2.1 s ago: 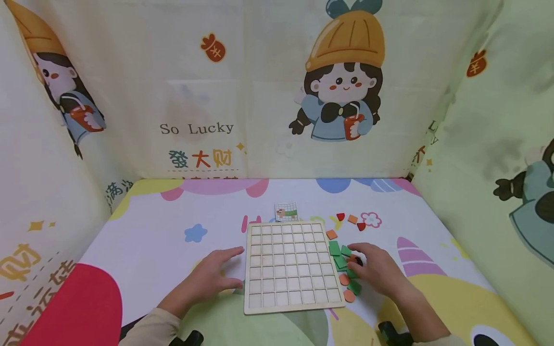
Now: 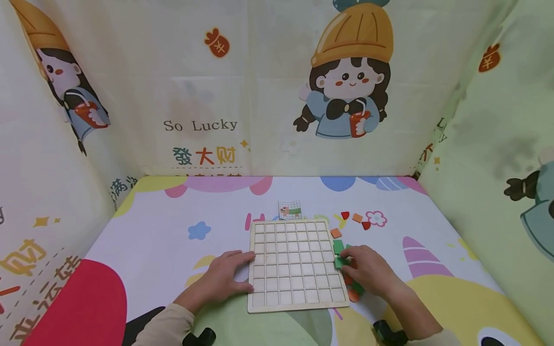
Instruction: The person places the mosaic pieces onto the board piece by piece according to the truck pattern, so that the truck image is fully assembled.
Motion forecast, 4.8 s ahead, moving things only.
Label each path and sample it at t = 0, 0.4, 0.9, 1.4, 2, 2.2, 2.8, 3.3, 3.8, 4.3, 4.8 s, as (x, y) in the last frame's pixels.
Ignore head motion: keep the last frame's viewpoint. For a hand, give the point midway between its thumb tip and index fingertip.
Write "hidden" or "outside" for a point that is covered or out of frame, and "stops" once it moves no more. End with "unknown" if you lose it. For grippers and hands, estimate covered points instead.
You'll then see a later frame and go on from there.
right hand: (342, 268) (336, 270) (333, 271) (332, 273) (331, 272) (332, 271) (343, 263) (343, 257) stops

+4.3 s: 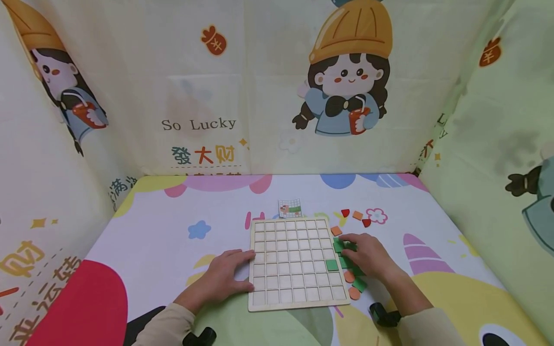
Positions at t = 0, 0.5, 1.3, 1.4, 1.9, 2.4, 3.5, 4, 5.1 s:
green square tile: (348, 247) (346, 249) (333, 253) (331, 254) (322, 260) (320, 264) stops
right hand: (341, 249) (341, 253) (335, 257) (333, 258) (325, 263) (322, 268) (322, 270) (322, 269) (353, 251)

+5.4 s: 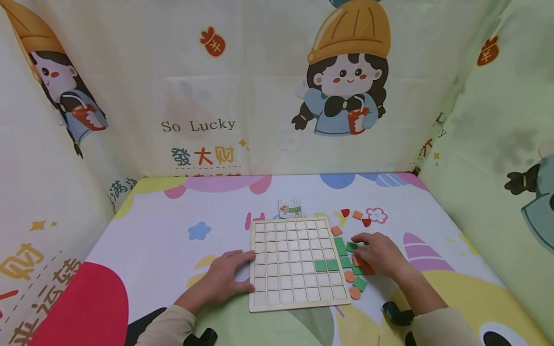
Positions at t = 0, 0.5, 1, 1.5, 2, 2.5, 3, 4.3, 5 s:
green square tile: (351, 246) (350, 246) (351, 247) (350, 246) (350, 245) (345, 244) (333, 251) (307, 265) (308, 266)
right hand: (353, 252) (352, 251) (350, 252) (350, 252) (350, 251) (345, 249) (333, 255) (308, 268) (308, 269)

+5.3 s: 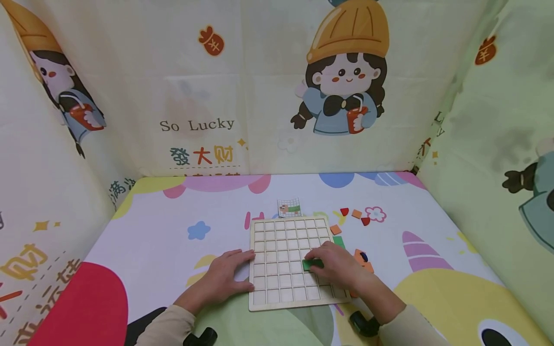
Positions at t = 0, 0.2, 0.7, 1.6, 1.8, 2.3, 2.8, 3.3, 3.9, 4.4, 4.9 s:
right hand: (307, 268) (308, 269) (308, 269) (324, 257) (333, 255) (351, 259) (355, 269) stops

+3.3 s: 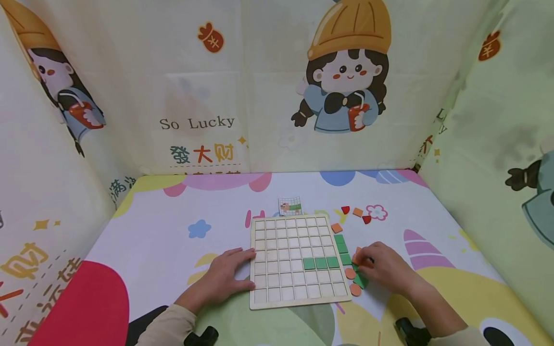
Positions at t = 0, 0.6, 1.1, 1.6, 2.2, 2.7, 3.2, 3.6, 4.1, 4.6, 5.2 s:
green square tile: (356, 268) (355, 267) (356, 265) (355, 265) (353, 261) (345, 256) (326, 256) (313, 258) (303, 261) (298, 263) (296, 263)
right hand: (358, 271) (358, 270) (357, 269) (357, 269) (356, 267) (346, 260) (328, 258) (315, 260) (304, 263) (298, 265) (296, 266)

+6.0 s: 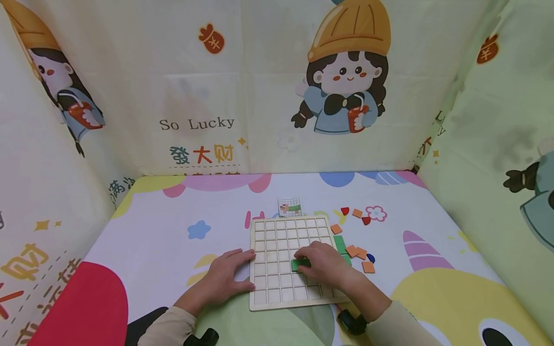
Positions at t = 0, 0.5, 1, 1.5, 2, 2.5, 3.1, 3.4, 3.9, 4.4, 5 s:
green square tile: (360, 282) (360, 282) (360, 282) (360, 282) (360, 282) (358, 280) (359, 280) (359, 277) (358, 273) (360, 269) (360, 269)
right hand: (295, 268) (296, 267) (326, 254) (346, 261) (355, 270) (353, 277) (356, 278) (359, 278) (361, 275) stops

